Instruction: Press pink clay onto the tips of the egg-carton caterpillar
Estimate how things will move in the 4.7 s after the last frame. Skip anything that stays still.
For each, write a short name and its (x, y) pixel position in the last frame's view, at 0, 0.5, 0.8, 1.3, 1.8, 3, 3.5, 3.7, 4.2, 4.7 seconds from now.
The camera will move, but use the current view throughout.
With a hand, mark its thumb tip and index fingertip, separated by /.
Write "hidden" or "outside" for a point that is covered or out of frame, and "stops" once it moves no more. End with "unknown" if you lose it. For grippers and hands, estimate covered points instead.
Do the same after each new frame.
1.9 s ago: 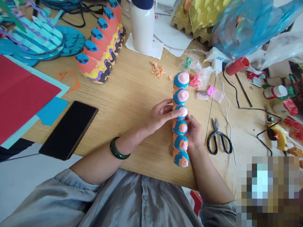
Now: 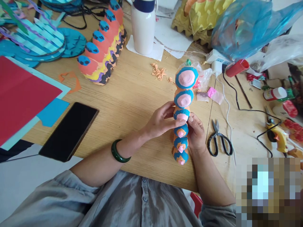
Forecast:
left hand: (187, 120)/(183, 108) (187, 121)/(184, 108) (186, 114)/(183, 109) (183, 110)/(185, 111) (183, 111)/(181, 114) (184, 109)/(182, 114) (187, 115)/(182, 113) (187, 114)/(182, 114) (189, 120)/(182, 112) (188, 118)/(184, 112)

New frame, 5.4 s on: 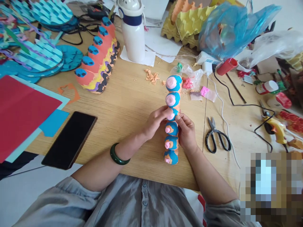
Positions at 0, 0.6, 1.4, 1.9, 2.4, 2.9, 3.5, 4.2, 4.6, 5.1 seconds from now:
left hand: (173, 108)/(176, 114) (176, 110)/(177, 114) (179, 117)/(169, 98) (179, 117)/(171, 97) (177, 113)/(167, 97) (179, 112)/(175, 108) (175, 111)/(175, 114) (174, 108)/(173, 107) (177, 115)/(174, 97) (176, 116)/(169, 96)
right hand: (176, 114)/(173, 119) (177, 113)/(174, 119) (180, 113)/(176, 118) (180, 112)/(178, 118) (181, 111)/(179, 116) (181, 113)/(178, 117) (178, 117)/(177, 121) stops

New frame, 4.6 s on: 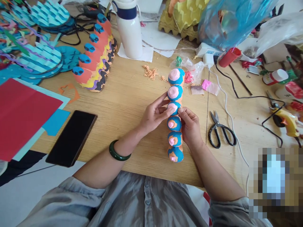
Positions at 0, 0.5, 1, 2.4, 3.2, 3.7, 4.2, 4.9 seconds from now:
left hand: (177, 109)/(173, 91) (175, 110)/(168, 91) (173, 103)/(172, 92) (179, 112)/(174, 103) (180, 113)/(176, 102) (176, 107)/(175, 102) (177, 111)/(172, 101) (179, 113)/(173, 101)

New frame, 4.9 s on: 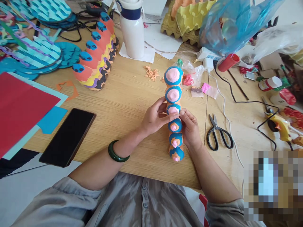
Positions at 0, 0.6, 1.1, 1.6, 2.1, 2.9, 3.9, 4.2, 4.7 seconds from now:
left hand: (180, 115)/(174, 103) (175, 104)/(173, 106) (183, 119)/(173, 102) (184, 119)/(173, 104) (176, 106)/(172, 106) (176, 108)/(176, 104) (182, 119)/(174, 98) (180, 114)/(175, 101) (177, 107)/(176, 102)

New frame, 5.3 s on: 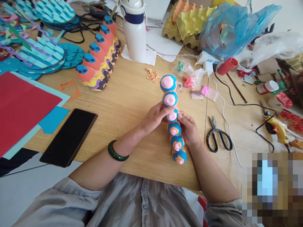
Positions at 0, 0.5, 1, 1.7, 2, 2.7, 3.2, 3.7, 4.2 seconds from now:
left hand: (175, 106)/(173, 110) (179, 113)/(172, 109) (180, 113)/(176, 105) (178, 113)/(177, 106) (176, 111)/(174, 107) (182, 118)/(174, 105) (181, 113)/(175, 106) (176, 104)/(174, 110) (183, 115)/(174, 107)

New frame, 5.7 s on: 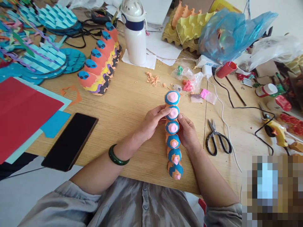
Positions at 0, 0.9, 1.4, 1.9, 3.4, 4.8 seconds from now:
blue and orange egg-carton caterpillar with pink tips: (173, 134) (177, 135) (172, 136) (172, 135) (173, 135) (180, 137)
left hand: (172, 107)/(173, 110) (174, 110)/(173, 104) (174, 110)/(172, 105) (175, 111)/(170, 105) (174, 109)/(171, 105) (177, 115)/(172, 107)

